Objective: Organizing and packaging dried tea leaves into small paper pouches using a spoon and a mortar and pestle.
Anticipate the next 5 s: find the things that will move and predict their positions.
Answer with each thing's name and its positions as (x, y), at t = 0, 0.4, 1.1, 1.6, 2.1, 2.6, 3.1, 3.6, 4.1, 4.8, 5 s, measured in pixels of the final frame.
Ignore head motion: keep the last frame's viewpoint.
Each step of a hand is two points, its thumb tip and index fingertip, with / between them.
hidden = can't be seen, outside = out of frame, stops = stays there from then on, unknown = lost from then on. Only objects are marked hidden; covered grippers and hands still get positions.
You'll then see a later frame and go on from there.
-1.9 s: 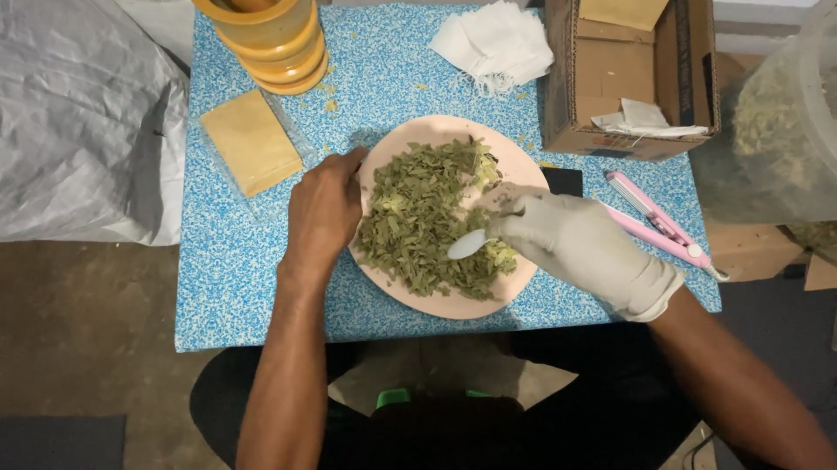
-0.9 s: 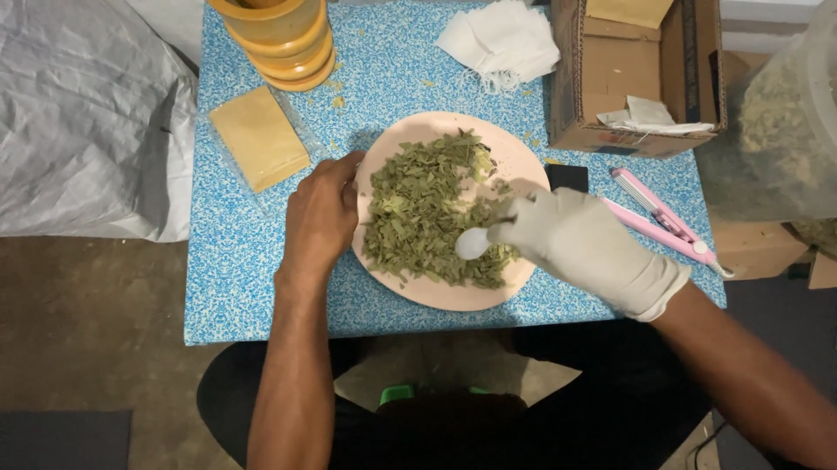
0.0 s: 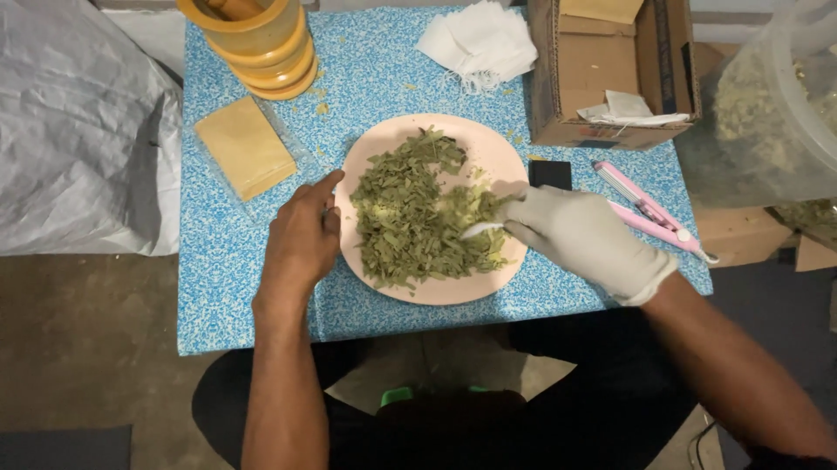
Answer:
white plastic spoon: (484, 228) (534, 189) (414, 210) (429, 207) (485, 189) (485, 195) stops
pile of dried green tea leaves: (421, 215) (425, 216) (412, 218) (415, 218) (420, 217) (413, 215) (402, 216) (402, 214) (418, 214) stops
right hand: (505, 227)/(507, 229) (568, 182)/(579, 203) (446, 199)/(439, 197) (460, 200)/(456, 195) (504, 192)/(510, 190) (451, 213)/(467, 220) (414, 231)/(419, 222) (418, 210)/(426, 211) (444, 122)/(453, 129) (431, 162)/(444, 134) (433, 161)/(445, 139)

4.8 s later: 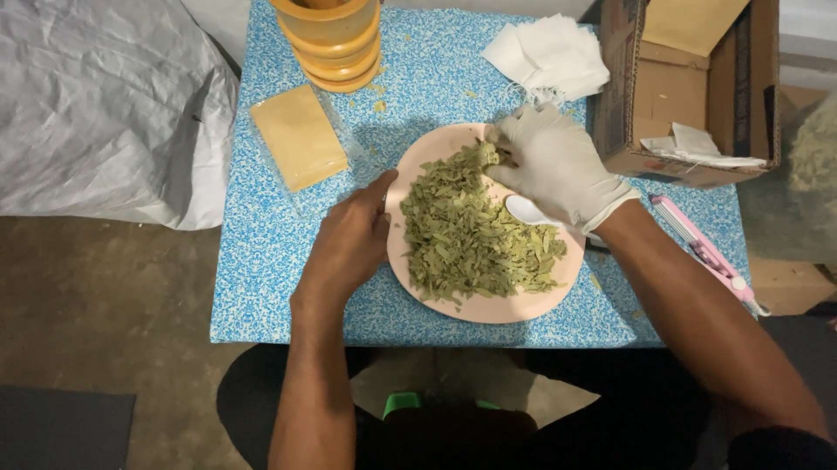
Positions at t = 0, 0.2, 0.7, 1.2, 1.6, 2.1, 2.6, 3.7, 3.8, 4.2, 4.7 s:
white plastic spoon: (539, 215) (539, 215) (539, 215) (539, 215) (539, 215) (539, 215) (539, 215) (541, 205) (540, 214) (507, 289) (522, 240)
left hand: (385, 217)/(395, 169) (384, 217)/(392, 170) (382, 217)/(390, 171) (384, 217)/(394, 169) (385, 216)/(392, 171) (385, 217)/(391, 171) (388, 223)/(395, 176) (389, 230)/(396, 174) stops
right hand: (485, 174)/(501, 147) (487, 174)/(502, 152) (491, 157)/(500, 160) (502, 140)/(496, 133) (495, 168)/(497, 146) (495, 153)/(505, 138) (570, 231)/(578, 222) (587, 214)/(596, 212) (580, 227)/(579, 220) (542, 286)/(550, 292) (559, 242)/(561, 245)

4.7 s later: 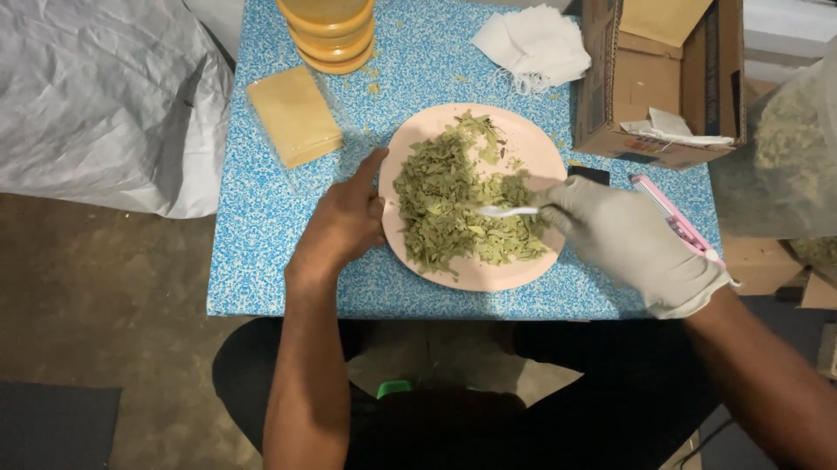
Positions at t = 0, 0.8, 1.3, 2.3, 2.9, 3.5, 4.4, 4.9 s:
white plastic spoon: (510, 211) (503, 233) (534, 194) (515, 212) (542, 180) (516, 186) (491, 178) (516, 184)
right hand: (544, 211)/(546, 216) (529, 234)/(529, 225) (575, 197)/(571, 195) (558, 208)/(557, 215) (577, 178)/(573, 175) (533, 184)/(540, 181) (490, 195)/(509, 201) (552, 194)/(551, 185)

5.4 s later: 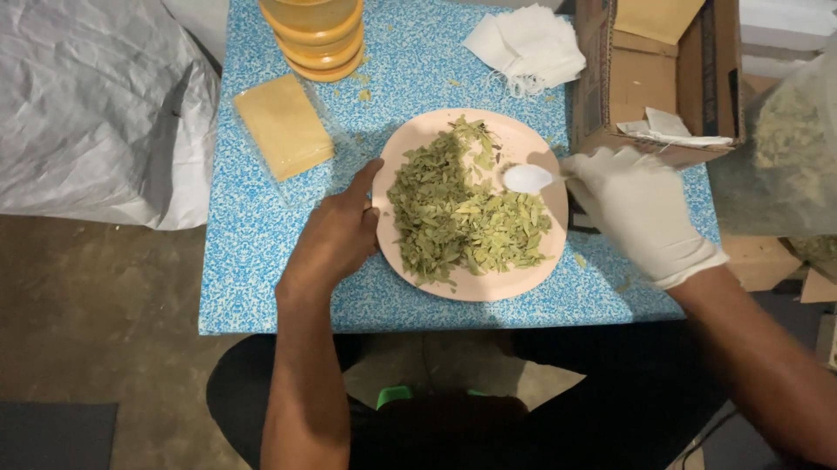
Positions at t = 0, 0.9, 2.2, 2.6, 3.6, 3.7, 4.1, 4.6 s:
white plastic spoon: (536, 179) (507, 189) (507, 195) (503, 173) (515, 204) (515, 215) (552, 182) (528, 179)
left hand: (370, 211)/(377, 163) (375, 211)/(378, 161) (371, 212)/(378, 164) (373, 210)/(381, 161) (369, 195)/(375, 150) (369, 192)/(373, 147) (370, 196)/(374, 158) (367, 201)/(373, 168)
right hand: (575, 180)/(576, 174) (544, 169)/(559, 183) (527, 187)/(541, 186) (565, 122)/(551, 146) (544, 203)/(551, 207) (543, 210)/(552, 214) (579, 188)/(577, 189) (563, 182)/(556, 184)

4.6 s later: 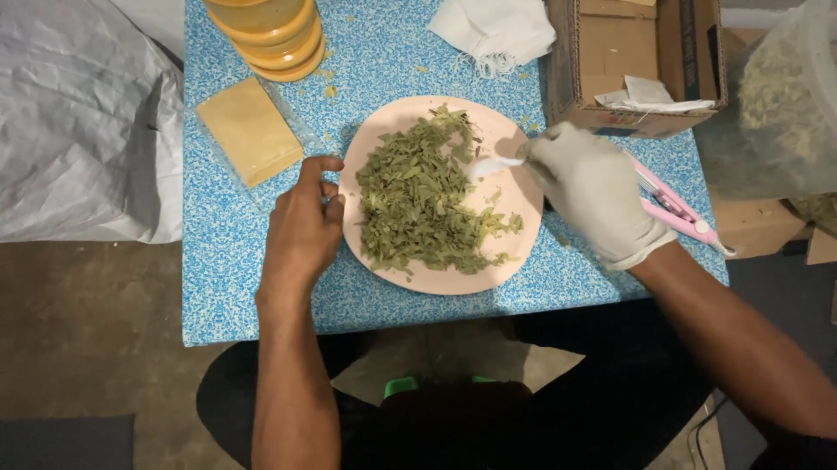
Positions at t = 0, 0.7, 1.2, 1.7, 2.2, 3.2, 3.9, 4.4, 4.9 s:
white plastic spoon: (496, 166) (494, 178) (486, 180) (487, 169) stops
white empty tea bag: hidden hidden hidden hidden hidden outside (428, 149) (445, 151) (436, 160)
pile of dried green tea leaves: (421, 200) (442, 199) stops
left hand: (334, 203)/(339, 168) (336, 208)/(346, 189) (348, 223)/(357, 207) (376, 158)/(364, 178) (358, 117)/(361, 106) (357, 120)/(364, 109) (437, 160)/(412, 125) (416, 142)/(421, 99) (435, 168)/(437, 118)
right hand: (537, 165)/(530, 167) (527, 180)/(529, 181) (502, 186)/(503, 176) (494, 174)/(498, 162) (516, 36)/(509, 13) outside (459, 145)/(434, 115) (480, 136)/(466, 111) (460, 166)/(448, 147)

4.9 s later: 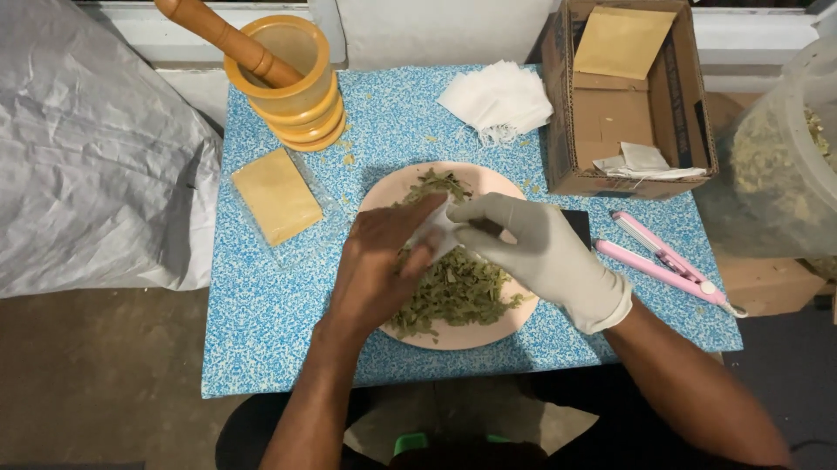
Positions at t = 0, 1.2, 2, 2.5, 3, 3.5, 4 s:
white plastic spoon: (484, 241) (484, 241) (483, 241) (530, 252) (513, 278) (513, 257) (526, 216)
white empty tea bag: (438, 230) (423, 241) (410, 234) (409, 231) (412, 233) (423, 238) (437, 248)
left hand: (437, 237)/(438, 193) (437, 259)/(426, 216) (428, 249)/(408, 209) (422, 251)/(409, 209) (425, 253)/(412, 208) (434, 260)/(422, 214) (448, 269)/(438, 218)
right hand: (460, 235)/(450, 217) (490, 227)/(475, 209) (512, 235)/(538, 239) (610, 219)/(586, 232) (563, 265)/(537, 261) (546, 252)/(528, 253) (588, 216)/(563, 207)

